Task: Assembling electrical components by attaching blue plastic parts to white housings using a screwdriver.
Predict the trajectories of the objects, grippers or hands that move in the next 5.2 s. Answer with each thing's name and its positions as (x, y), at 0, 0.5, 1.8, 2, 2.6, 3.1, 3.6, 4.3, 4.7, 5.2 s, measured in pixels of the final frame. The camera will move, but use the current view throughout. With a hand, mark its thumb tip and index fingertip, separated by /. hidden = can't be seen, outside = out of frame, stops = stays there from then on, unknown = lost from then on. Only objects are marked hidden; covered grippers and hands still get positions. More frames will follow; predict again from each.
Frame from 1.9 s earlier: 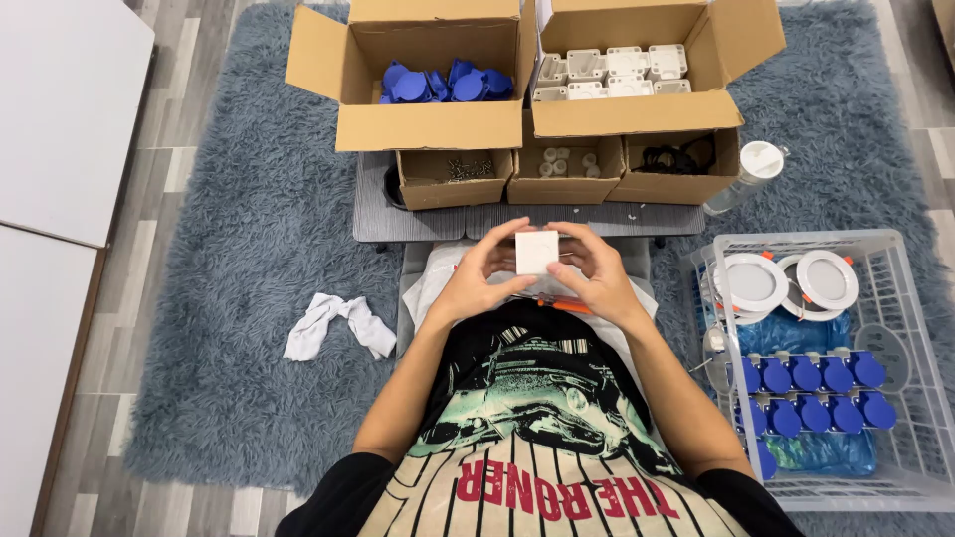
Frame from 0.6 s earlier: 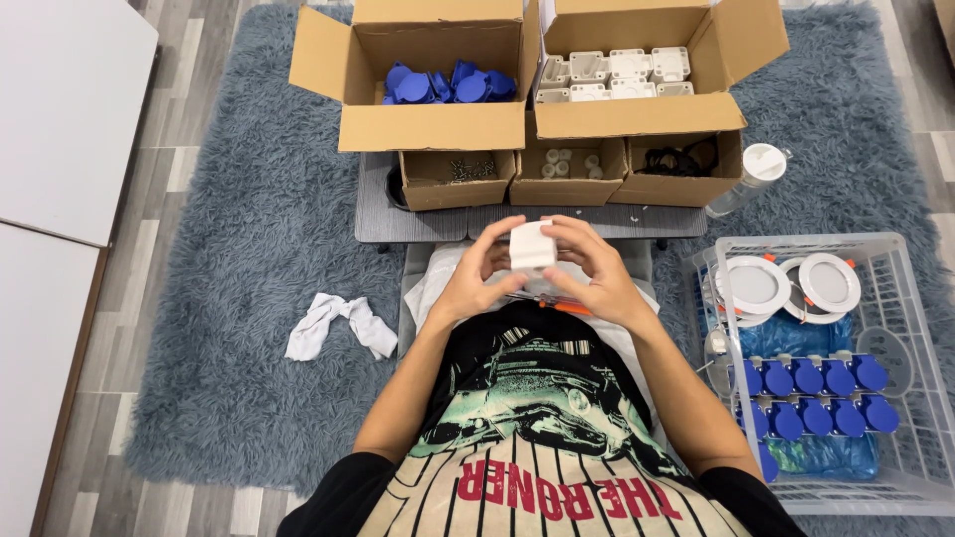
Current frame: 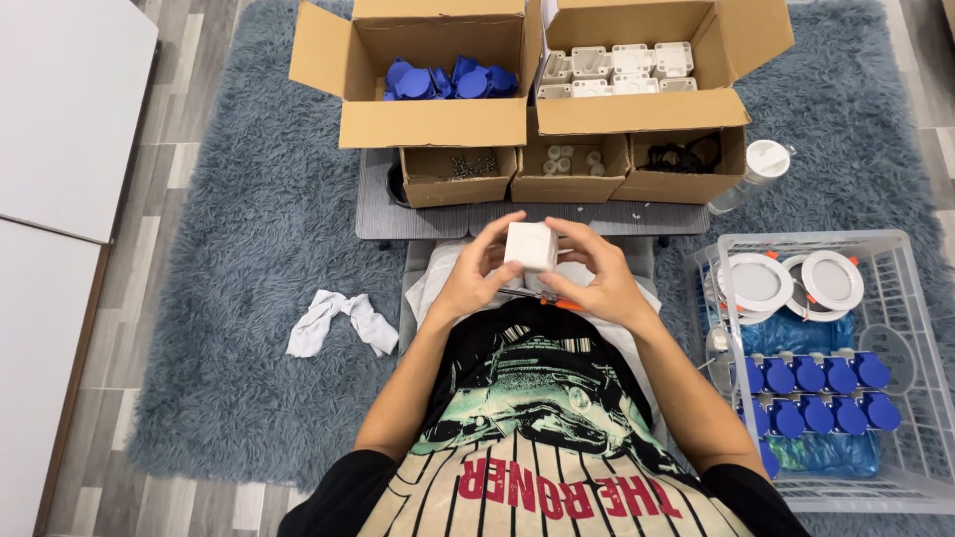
white plastic housing: (531, 248) (531, 247) (525, 253) (539, 253) (526, 242) (507, 244) (522, 223) (661, 45) stops
left hand: (523, 266)/(522, 214) (533, 277)/(526, 227) (525, 282)/(522, 229) (537, 287)/(535, 233) (527, 272)/(522, 222) (511, 261)/(505, 214) (495, 245)/(505, 215) (524, 267)/(525, 243) stops
right hand: (542, 277)/(549, 220) (548, 268)/(544, 221) (541, 286)/(541, 226) (551, 273)/(556, 214) (536, 273)/(535, 220) (514, 273)/(514, 216) (532, 249)/(535, 194) (680, 59)/(676, 27) (674, 50)/(673, 37) (740, 117)/(758, 85)

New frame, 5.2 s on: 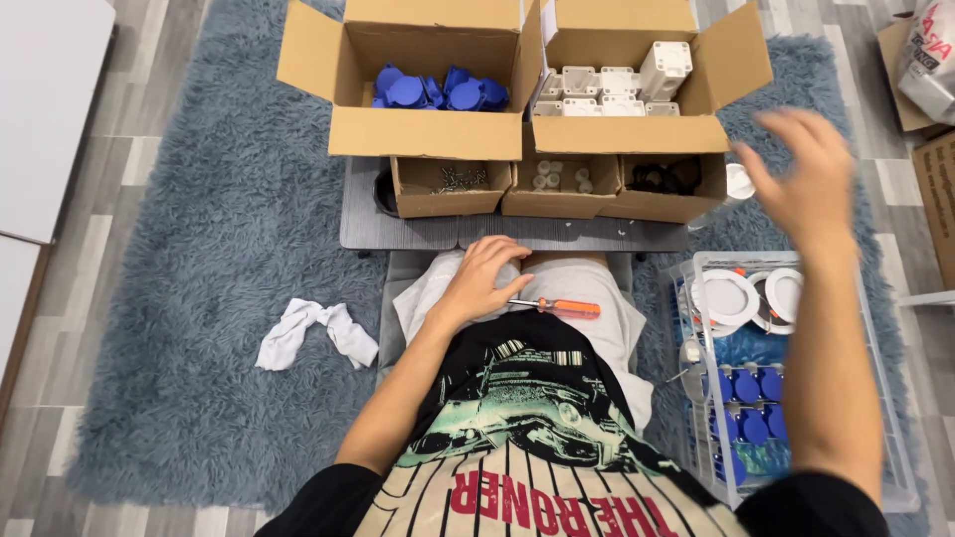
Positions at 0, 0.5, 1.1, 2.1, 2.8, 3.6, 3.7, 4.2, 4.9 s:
white socket with blue lid: (728, 467) (728, 467) (732, 467) (749, 391) (515, 246) stops
left hand: (529, 278)/(527, 253) (528, 277)/(528, 254) (529, 280)/(529, 258) (530, 280)/(531, 260) (502, 239)/(511, 223) (499, 235)/(509, 222) (504, 233)/(501, 226) (498, 237)/(508, 225) (498, 237)/(512, 224)
right hand: (741, 147)/(760, 118) (823, 447)/(859, 467) (740, 450)/(740, 466) (756, 380)/(741, 356) (503, 262)/(508, 223) stops

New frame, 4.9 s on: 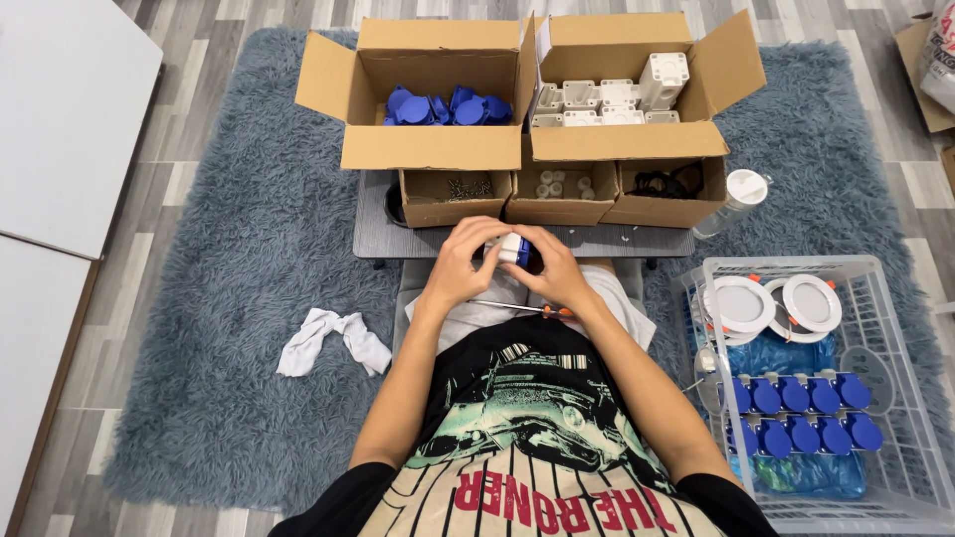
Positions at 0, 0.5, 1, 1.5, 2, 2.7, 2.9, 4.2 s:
small white threaded plug: hidden hidden (495, 236) (494, 237) (495, 236) (517, 209) (541, 180) hidden
left hand: (499, 244)/(512, 231) (509, 238)/(510, 229) (495, 222)/(507, 217) (500, 228)/(511, 226) (512, 233)/(508, 225) (531, 212)/(527, 207) (553, 191)/(539, 193) (526, 299)/(532, 281)
right hand: (506, 267)/(510, 229) (504, 267)/(509, 229) (503, 267)/(508, 227) (502, 267)/(508, 228) (502, 266)/(507, 227) (504, 269)/(515, 233) (500, 272)/(510, 234) (548, 292)/(551, 265)

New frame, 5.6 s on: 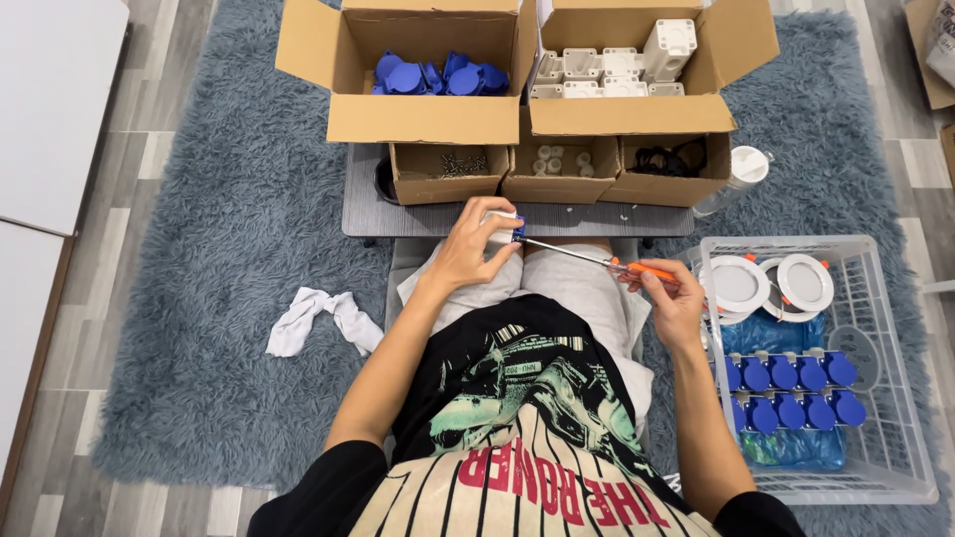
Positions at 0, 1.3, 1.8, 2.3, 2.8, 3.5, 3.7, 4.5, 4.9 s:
right hand: (646, 273)/(643, 262) (650, 260)/(632, 250) (634, 261)/(629, 251) (639, 259)/(629, 254) (635, 270)/(633, 261) (632, 270)/(640, 254) (644, 249)/(629, 254) (637, 273)/(641, 258) (655, 269)/(656, 256)

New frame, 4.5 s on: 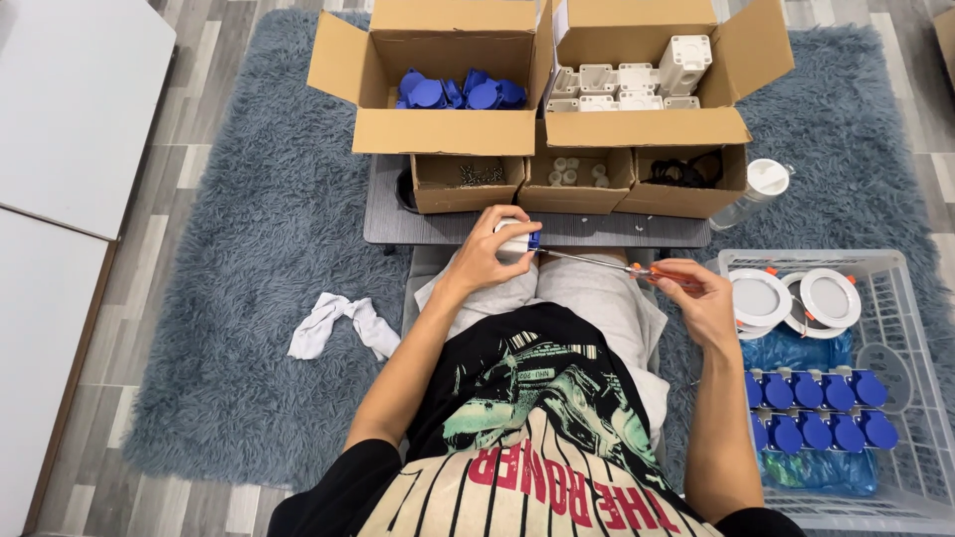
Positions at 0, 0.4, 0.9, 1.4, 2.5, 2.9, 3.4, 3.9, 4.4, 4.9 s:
white socket with blue lid: (516, 237) (520, 237) (558, 277) (558, 277) (524, 237) (511, 221) (523, 229) (517, 229) (525, 216) (517, 224)
orange-handled screwdriver: (637, 268) (646, 268) (664, 262) (666, 259) (673, 255) (658, 259) (647, 264) (652, 264) (643, 262) (626, 258)
small metal screw: hidden (546, 244) (495, 190) hidden hidden hidden hidden hidden hidden hidden
left hand: (534, 254)/(540, 226) (538, 242)/(547, 239) (487, 194)/(490, 193) (512, 213)/(512, 216) (524, 277)/(504, 237) (511, 258)/(504, 212) (515, 266)/(520, 214) (490, 231)/(508, 223) (513, 245)/(522, 217) (531, 240)/(531, 229)
right hand: (655, 282)/(659, 267) (674, 278)/(674, 265) (696, 270)/(694, 259) (703, 268)/(697, 257) (716, 263)/(711, 251) (702, 264)/(696, 254) (688, 263)/(683, 256) (695, 261)/(688, 255) (684, 261)/(679, 255) (665, 257)/(661, 250)

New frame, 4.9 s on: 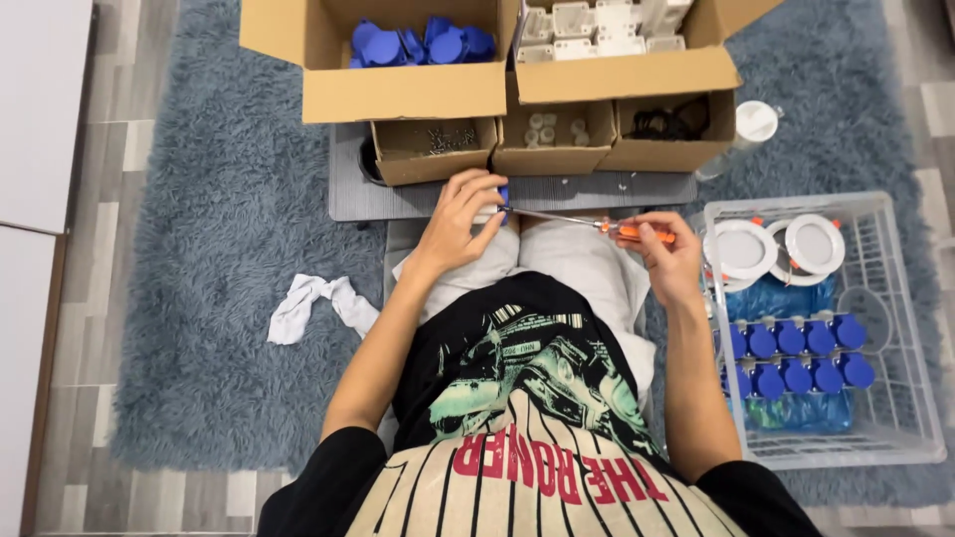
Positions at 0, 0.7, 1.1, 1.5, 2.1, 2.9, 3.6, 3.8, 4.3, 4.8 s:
right hand: (647, 223)/(642, 215) (642, 221)/(636, 214) (626, 227)/(622, 215) (615, 240)/(623, 225) (615, 233)/(621, 215) (619, 226)/(617, 217) (622, 215)/(620, 205) (630, 214)/(619, 217) (633, 204)/(618, 219) (621, 223)/(622, 218)

